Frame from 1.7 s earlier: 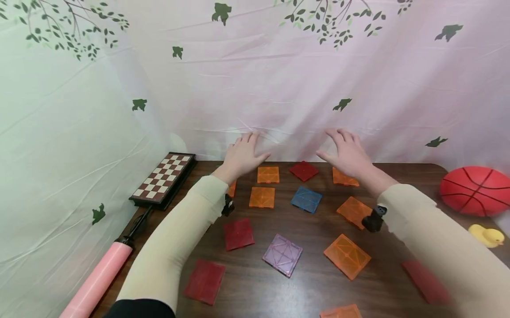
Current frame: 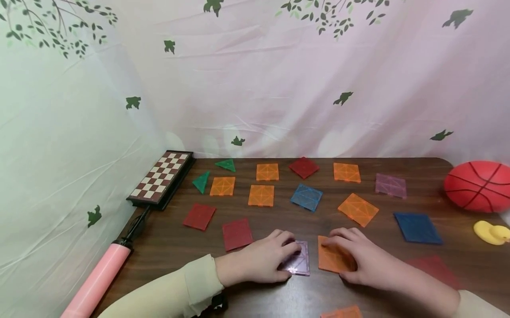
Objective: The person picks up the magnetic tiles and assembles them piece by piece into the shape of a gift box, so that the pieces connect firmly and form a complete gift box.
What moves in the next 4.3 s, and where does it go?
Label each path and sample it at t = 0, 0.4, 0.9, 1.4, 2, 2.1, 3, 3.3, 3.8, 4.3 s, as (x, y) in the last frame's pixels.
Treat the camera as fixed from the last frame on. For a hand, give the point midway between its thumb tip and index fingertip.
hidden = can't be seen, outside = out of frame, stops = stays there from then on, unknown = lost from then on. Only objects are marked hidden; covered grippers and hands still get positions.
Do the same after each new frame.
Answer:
orange square magnetic tile: (358, 209) (358, 209) (357, 208) (332, 220) (323, 225) stops
light blue square magnetic tile: (306, 197) (306, 197) (306, 197) (306, 197) (306, 197) (306, 197) (306, 198) (304, 198) (294, 205) (292, 219)
left hand: (301, 264) (306, 264) (307, 265) (307, 265) (308, 265) (308, 265) (312, 201) (310, 201) (301, 208) (299, 224)
right hand: (335, 262) (330, 265) (361, 214) (338, 228) (328, 233) (326, 235) (324, 257) stops

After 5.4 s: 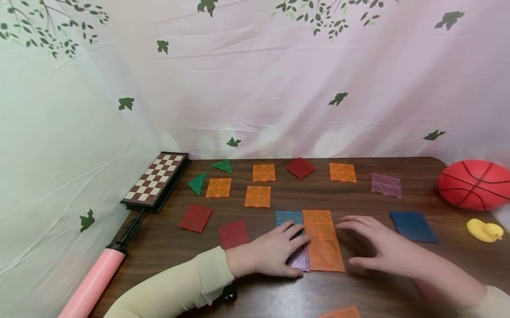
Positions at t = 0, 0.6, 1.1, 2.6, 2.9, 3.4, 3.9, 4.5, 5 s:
red square magnetic tile: hidden (431, 279) (381, 250) (340, 223) stops
dark blue square magnetic tile: (413, 226) (413, 226) (413, 226) (413, 227) (406, 246) (367, 264) (353, 256) stops
red square magnetic tile: (234, 234) (234, 234) (234, 234) (234, 234) (234, 234) (234, 234) (234, 234) (234, 237) (249, 249)
right hand: (347, 247) (433, 287) (381, 259) (409, 238) (405, 258) (364, 274) (350, 264) (342, 255) (343, 255)

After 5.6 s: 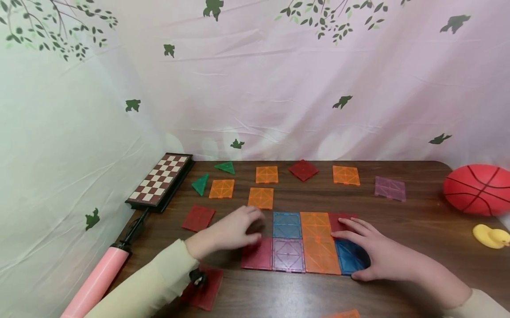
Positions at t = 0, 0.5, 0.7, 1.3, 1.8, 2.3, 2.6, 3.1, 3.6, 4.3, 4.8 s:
orange square magnetic tile: (261, 198) (262, 199) (258, 203) (257, 221) (260, 224) (260, 219) stops
red square magnetic tile: (303, 170) (303, 170) (303, 170) (303, 170) (303, 170) (303, 170) (303, 170) (301, 169) (305, 184) (312, 201) (312, 202)
left hand: (267, 230) (273, 202) (267, 207) (266, 224) (270, 229) (278, 255) (278, 257) (279, 257) (279, 256) (275, 251) (275, 251)
right hand: (346, 257) (346, 258) (346, 258) (346, 257) (346, 258) (341, 236) (322, 189) (303, 175) (312, 194) (320, 210) (283, 181)

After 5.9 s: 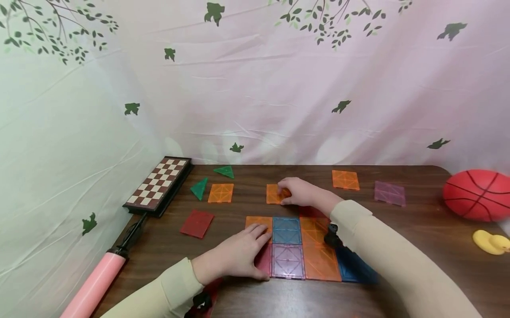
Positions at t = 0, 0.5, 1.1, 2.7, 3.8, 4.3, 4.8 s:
dark blue square magnetic tile: (354, 267) (354, 267) (354, 267) (353, 255) stops
red square magnetic tile: (263, 261) (263, 261) (263, 260) (260, 249) stops
orange square magnetic tile: (278, 194) (286, 206) (289, 201) stops
right hand: (284, 201) (291, 213) (316, 235) (340, 252) stops

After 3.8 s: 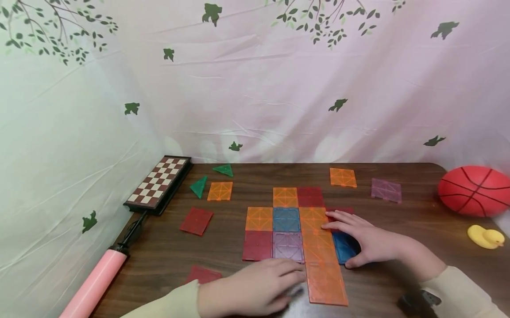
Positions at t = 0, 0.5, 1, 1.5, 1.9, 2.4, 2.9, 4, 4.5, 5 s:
red square magnetic tile: (342, 214) (342, 214) (342, 214) (342, 214) (342, 214) (342, 214) (342, 214) (338, 210) (336, 209) (333, 208)
dark blue square magnetic tile: (347, 247) (347, 247) (348, 247) (349, 247) (350, 248) (351, 248) (352, 249) (351, 243) (345, 240) (341, 237)
orange square magnetic tile: (326, 283) (326, 283) (326, 283) (326, 283) (326, 283) (326, 283) (326, 283) (329, 277) (332, 269) (328, 258)
red square magnetic tile: (203, 276) (205, 291) (205, 292) (258, 290) (289, 287) (297, 282) (300, 288) (304, 284) hidden hidden
left hand: (304, 292) (231, 292) (217, 302) (264, 299) (291, 299) (300, 295) (316, 287) (319, 282) (322, 277) (324, 258)

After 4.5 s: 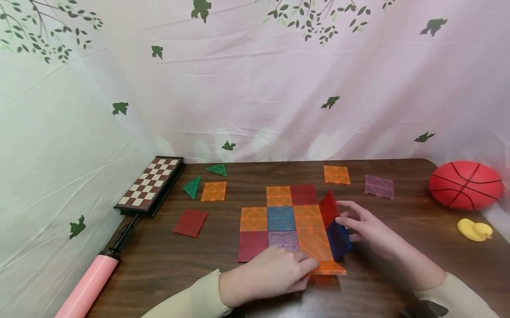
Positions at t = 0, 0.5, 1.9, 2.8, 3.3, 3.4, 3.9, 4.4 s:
purple square magnetic tile: (283, 242) (283, 242) (283, 242) (283, 242) (283, 242) (283, 242) (277, 233) (269, 220)
orange square magnetic tile: (314, 246) (314, 246) (314, 246) (314, 246) (314, 246) (314, 246) (307, 241) (278, 242)
orange square magnetic tile: (308, 217) (308, 217) (308, 217) (308, 217) (308, 217) (308, 217) (313, 220) (305, 234)
light blue square magnetic tile: (280, 218) (280, 218) (280, 218) (280, 218) (280, 218) (280, 218) (284, 214) (293, 212)
red square magnetic tile: (329, 209) (325, 209) (324, 207) (325, 207) (325, 206) (324, 207) (331, 215) (318, 247)
dark blue square magnetic tile: (339, 238) (335, 235) (335, 233) (335, 233) (335, 233) (335, 233) (328, 244) (285, 258)
red square magnetic tile: (253, 246) (253, 246) (254, 243) (265, 237) (265, 236) (266, 235) (262, 220) (263, 201)
orange square magnetic tile: (253, 219) (253, 219) (254, 214) (265, 207) (265, 206) (265, 206) (270, 198) (289, 192)
red square magnetic tile: (304, 194) (304, 194) (304, 194) (304, 194) (304, 194) (304, 194) (317, 199) (330, 225)
orange square magnetic tile: (278, 196) (278, 196) (278, 196) (278, 196) (278, 196) (278, 196) (291, 193) (318, 205)
orange square magnetic tile: (327, 268) (323, 256) (321, 255) (321, 255) (321, 255) (321, 255) (305, 258) (262, 246)
red square magnetic tile: hidden hidden (285, 255) (285, 255) (285, 255) (285, 255) (272, 246) (254, 215)
left hand: (317, 276) (318, 257) (245, 221) (269, 227) (269, 237) (269, 236) (261, 227) (254, 199)
right hand: (341, 212) (335, 216) (336, 214) (336, 214) (336, 197) (334, 196) (341, 209) (340, 243)

